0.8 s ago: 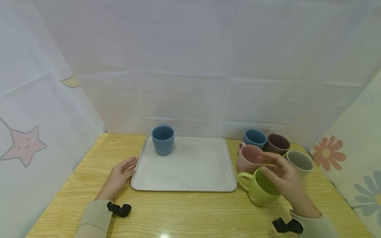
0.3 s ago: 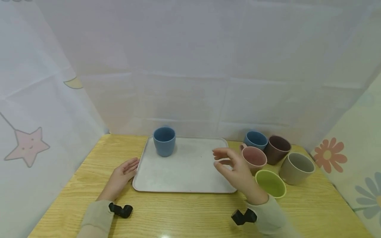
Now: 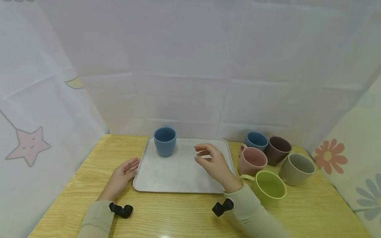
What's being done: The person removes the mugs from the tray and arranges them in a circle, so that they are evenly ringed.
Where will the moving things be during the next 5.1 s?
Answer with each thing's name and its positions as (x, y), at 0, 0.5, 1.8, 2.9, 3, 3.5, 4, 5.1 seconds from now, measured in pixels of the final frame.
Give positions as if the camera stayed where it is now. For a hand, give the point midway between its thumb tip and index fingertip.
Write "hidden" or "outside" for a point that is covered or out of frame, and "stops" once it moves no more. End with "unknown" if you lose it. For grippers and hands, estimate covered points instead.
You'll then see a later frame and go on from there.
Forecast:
blue mug: (166, 141) (166, 141) (166, 145) (195, 155) (199, 156) (224, 157) (256, 158) (319, 180)
right hand: (190, 152) (168, 142) (163, 140) (191, 149) (196, 149) (223, 150) (256, 150) (323, 173)

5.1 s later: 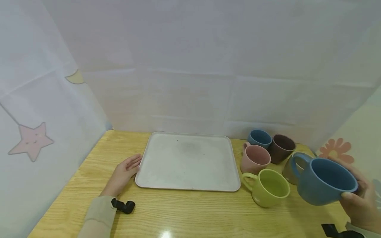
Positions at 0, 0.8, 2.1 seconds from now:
blue mug: (325, 181) (305, 192) (300, 192)
right hand: (329, 173) (308, 186) (305, 183)

